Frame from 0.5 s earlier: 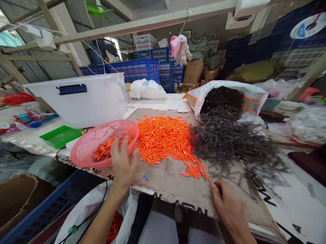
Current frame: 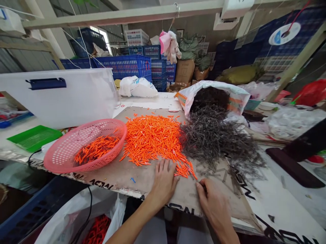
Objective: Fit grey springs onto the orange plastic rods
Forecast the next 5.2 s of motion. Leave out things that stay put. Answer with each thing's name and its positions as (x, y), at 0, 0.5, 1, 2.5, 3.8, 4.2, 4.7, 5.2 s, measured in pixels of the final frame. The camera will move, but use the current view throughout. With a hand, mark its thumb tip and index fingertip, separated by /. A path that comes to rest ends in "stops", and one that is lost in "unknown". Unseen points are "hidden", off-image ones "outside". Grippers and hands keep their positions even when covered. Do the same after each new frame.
left hand: (177, 177)/(177, 163) (178, 176)/(178, 163) (181, 181)/(181, 166) (184, 184)/(184, 171) (180, 180)/(181, 176) stops

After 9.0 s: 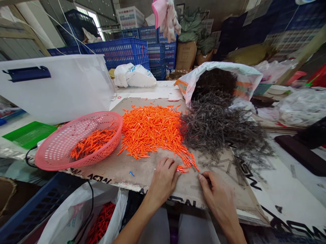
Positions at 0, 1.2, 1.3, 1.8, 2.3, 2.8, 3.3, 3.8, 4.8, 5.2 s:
left hand: (180, 172)/(182, 167) (180, 172)/(183, 167) (180, 172)/(183, 167) (180, 172)/(183, 167) (180, 172)/(183, 167) (180, 171)/(183, 166) (181, 171)/(182, 166) (180, 171)/(182, 165) (169, 164)/(175, 162) (165, 168)/(171, 162)

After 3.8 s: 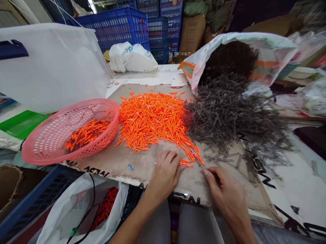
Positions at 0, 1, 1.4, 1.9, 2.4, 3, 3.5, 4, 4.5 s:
orange plastic rod: hidden hidden hidden hidden (196, 200) (179, 208) (180, 209) (181, 210) (181, 206)
grey spring: hidden (200, 169) (200, 169) (202, 170) (196, 203) (188, 211) stops
left hand: (183, 166)/(185, 160) (171, 159)/(177, 157) (166, 163)/(173, 157) (170, 169)/(174, 170) (199, 209)/(197, 207) (183, 209)/(180, 206) (184, 213)/(182, 214) (184, 212)/(181, 214) (185, 211)/(183, 212)
right hand: (206, 171)/(206, 174) (203, 173)/(201, 173) (204, 177)/(202, 174) (207, 178)/(204, 178) (203, 207)/(195, 204) (197, 223)/(188, 219) (195, 223)/(187, 214) (195, 229)/(187, 220) (195, 229)/(188, 218)

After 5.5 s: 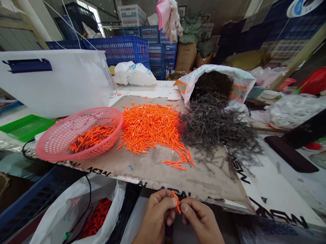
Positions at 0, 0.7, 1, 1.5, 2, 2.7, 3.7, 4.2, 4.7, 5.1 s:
orange plastic rod: (177, 202) (160, 173) (163, 170) (172, 167) (176, 169) (170, 177) (170, 182) (171, 185) stops
orange plastic rod: hidden (181, 168) (181, 168) (181, 168) (183, 170) (182, 179) (182, 185) stops
grey spring: (178, 205) (160, 174) hidden hidden hidden hidden hidden hidden hidden hidden
grey spring: hidden hidden hidden hidden hidden (188, 177) (179, 178) stops
left hand: (178, 200)/(178, 204) (162, 170)/(162, 168) (173, 170)/(173, 171) (173, 169)/(179, 170) (177, 170)/(180, 173) (178, 179)/(180, 183) (183, 182)/(183, 190) (183, 185)/(180, 194) stops
right hand: (181, 205)/(179, 218) (211, 175)/(208, 175) (207, 168)/(206, 169) (199, 173)/(199, 179) (199, 177)/(195, 176) (196, 186)/(189, 182) (192, 191)/(187, 191) (191, 194)/(184, 194) (190, 195)/(183, 196) (191, 194)/(184, 197)

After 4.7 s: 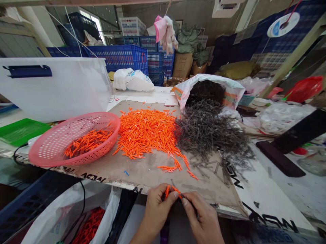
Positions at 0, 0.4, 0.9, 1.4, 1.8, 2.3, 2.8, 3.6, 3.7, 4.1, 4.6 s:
orange plastic rod: (177, 192) (177, 192) (179, 204) (177, 195) (177, 195) (178, 195) (178, 196) (179, 198) (177, 195) (178, 193) (178, 191)
left hand: (178, 192)/(177, 201) (178, 192)/(175, 202) (179, 199)/(178, 208) (179, 194)/(175, 202) (180, 197)/(177, 205) (180, 196)/(179, 205) (180, 196)/(179, 207) (180, 195)/(178, 203) (179, 193)/(178, 201) (181, 195)/(180, 202) (180, 193)/(177, 204)

